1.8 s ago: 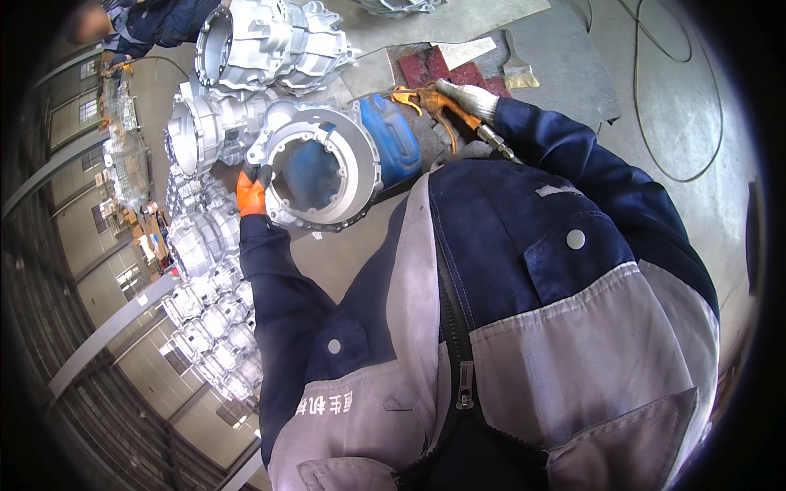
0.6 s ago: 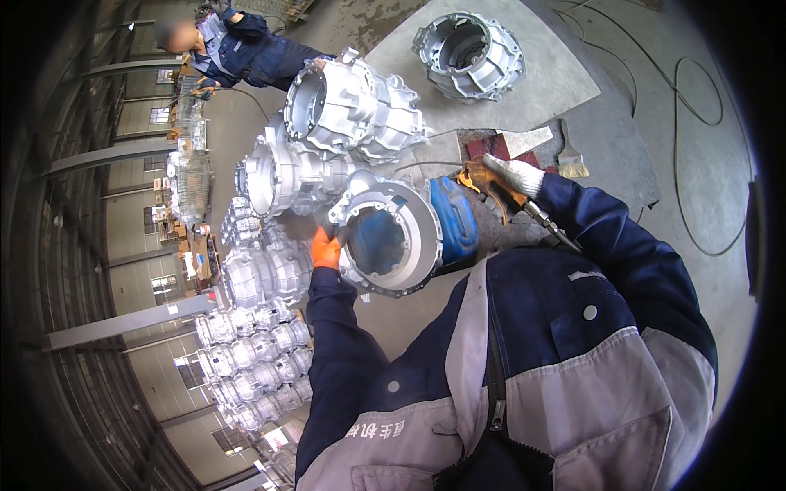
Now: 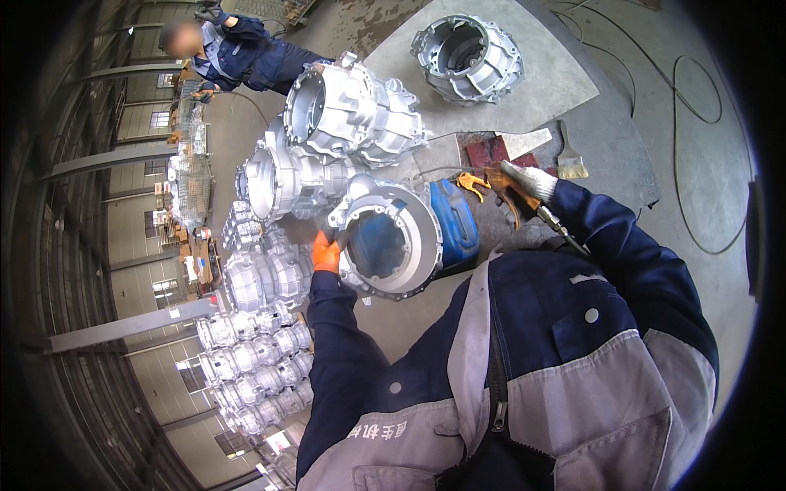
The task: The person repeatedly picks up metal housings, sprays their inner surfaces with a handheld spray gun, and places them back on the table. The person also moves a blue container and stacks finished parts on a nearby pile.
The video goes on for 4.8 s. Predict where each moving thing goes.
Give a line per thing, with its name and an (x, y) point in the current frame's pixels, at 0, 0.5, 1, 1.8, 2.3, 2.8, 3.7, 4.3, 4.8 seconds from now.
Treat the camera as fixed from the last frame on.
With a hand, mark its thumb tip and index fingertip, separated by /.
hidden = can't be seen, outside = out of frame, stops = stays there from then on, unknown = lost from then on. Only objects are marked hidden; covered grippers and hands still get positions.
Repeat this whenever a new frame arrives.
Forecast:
orange long-nozzle spray gun: (505, 184) (504, 186) (502, 191) (498, 188) (503, 186) (497, 189) (521, 216) (517, 218) (532, 213)
right hand: (504, 160)/(496, 182) (505, 169)/(501, 190) (499, 169)/(494, 192) (493, 169)/(490, 191) (498, 166)/(493, 184) (493, 169)/(487, 188) (516, 193)/(506, 208) (513, 198)/(506, 213) (526, 193)/(521, 214)

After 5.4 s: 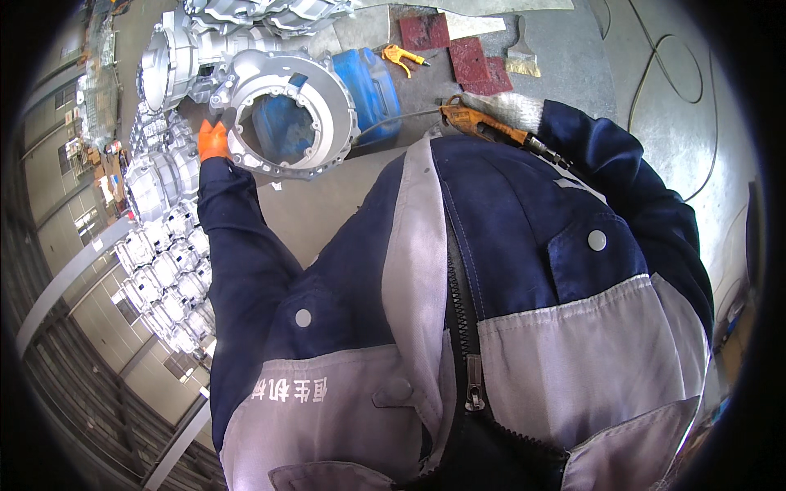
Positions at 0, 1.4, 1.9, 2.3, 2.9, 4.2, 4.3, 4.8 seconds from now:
orange long-nozzle spray gun: (469, 120) (486, 87) (456, 56) (465, 78) (446, 45) (509, 324) (527, 336) (618, 361)
silver cast metal housing: (286, 114) (306, 107) (304, 104) (293, 117) (319, 219) (654, 287) (669, 280) (717, 293)
left hand: (230, 112)/(225, 108) (250, 122)/(250, 124) (252, 126)/(260, 124) (251, 121)/(266, 114) (293, 232)/(308, 218) (668, 307)/(659, 290) (684, 299)/(673, 286) (730, 308)/(721, 292)
right hand: (464, 100)/(465, 121) (482, 89)/(458, 63) (466, 24)/(432, 38) (478, 52)/(451, 60) (441, 15)/(430, 51) (492, 341)/(515, 321) (514, 352)/(536, 330) (606, 375)/(627, 350)

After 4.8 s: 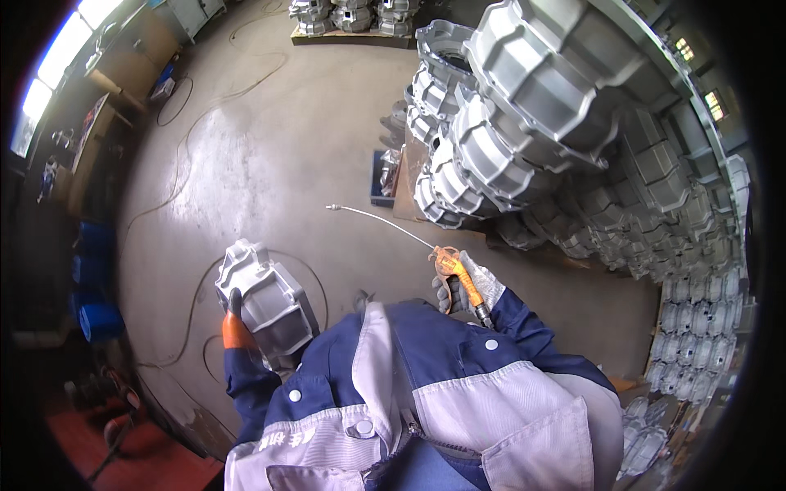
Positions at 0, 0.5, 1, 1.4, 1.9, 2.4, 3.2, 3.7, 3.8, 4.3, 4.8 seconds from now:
orange long-nozzle spray gun: (452, 266) (427, 190) (435, 214) (376, 249) (375, 283) (438, 375) (517, 418) (511, 471) (505, 479) (466, 482) (502, 467)
silver cast metal housing: (267, 304) (249, 190) (357, 31) (459, 30) (463, 41) hidden hidden hidden hidden hidden hidden
left hand: (233, 293)/(248, 287) (226, 173)/(236, 186) (361, 22)/(348, 26) (473, 43)/(472, 35) (493, 59)/(487, 49) (378, 153)/(382, 146) (507, 304)/(508, 299) (542, 334)/(546, 332) (552, 364)/(556, 362) outside outside
right hand: (470, 249)/(438, 280) (437, 175)/(412, 193) (459, 210)/(430, 206) (399, 260)/(385, 240) (393, 301)/(386, 278) (449, 388)/(449, 360) (517, 435)/(524, 415) (505, 480)/(515, 468) (498, 489)/(508, 478) (462, 489)/(463, 484) (500, 471)/(503, 465)

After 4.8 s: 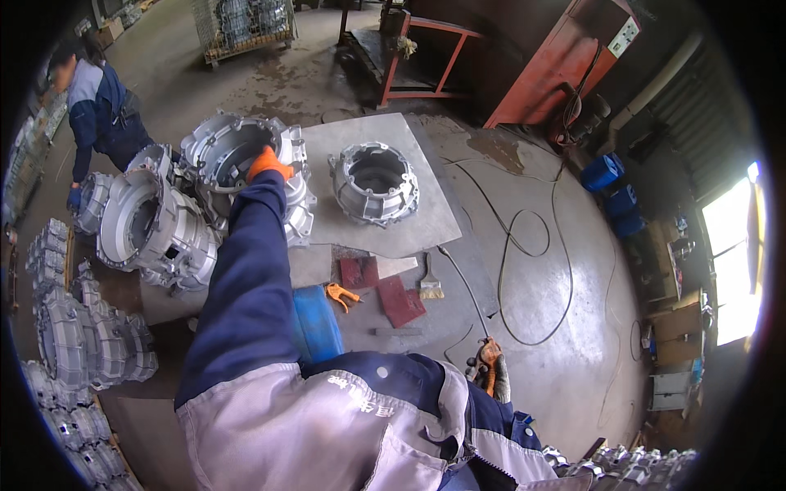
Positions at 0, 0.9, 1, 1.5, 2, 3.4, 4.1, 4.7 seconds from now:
orange long-nozzle spray gun: (490, 356) (456, 291) (442, 277) (330, 323) (288, 336) (344, 305) (435, 332) (419, 347)
silver cast metal housing: (243, 162) (243, 295) (253, 314) (267, 342) (267, 343) (265, 341) stops
left hand: (291, 166)/(265, 150) (227, 303)/(222, 302) (257, 320)/(248, 319) (289, 373)/(282, 370) (289, 373)/(282, 369) (297, 372)/(281, 356) (286, 358)/(277, 358) (286, 358)/(271, 361)
right hand: (505, 355)/(479, 355) (470, 291)/(448, 282) (457, 271)/(429, 271) (329, 322)/(337, 324) (283, 334)/(312, 346) (336, 307)/(361, 314) (441, 327)/(418, 323) (425, 333)/(410, 345)

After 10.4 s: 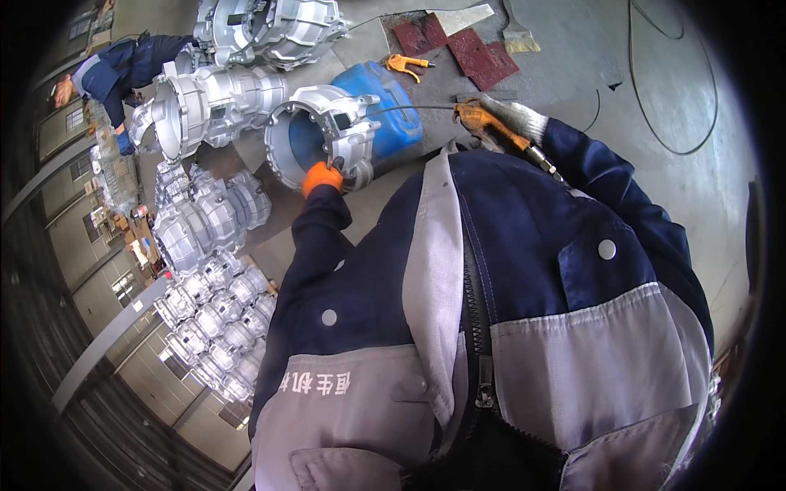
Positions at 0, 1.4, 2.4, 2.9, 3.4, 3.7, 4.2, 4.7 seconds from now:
orange long-nozzle spray gun: (478, 118) (464, 108) (500, 109) (485, 122) (495, 105) (500, 111) (484, 118) (494, 98)
left hand: (335, 162)/(327, 171) (336, 162)/(327, 171) (331, 166)/(326, 171) (330, 164)/(325, 168) (335, 147)/(326, 154) (335, 158)/(326, 151) (348, 161)/(339, 161) (358, 147)/(341, 139)
right hand: (483, 96)/(469, 113) (469, 88)/(458, 107) (502, 91)/(498, 115) (485, 101)/(474, 116) (499, 89)/(484, 109) (504, 93)/(493, 113) (484, 97)/(483, 123) (496, 74)/(482, 100)

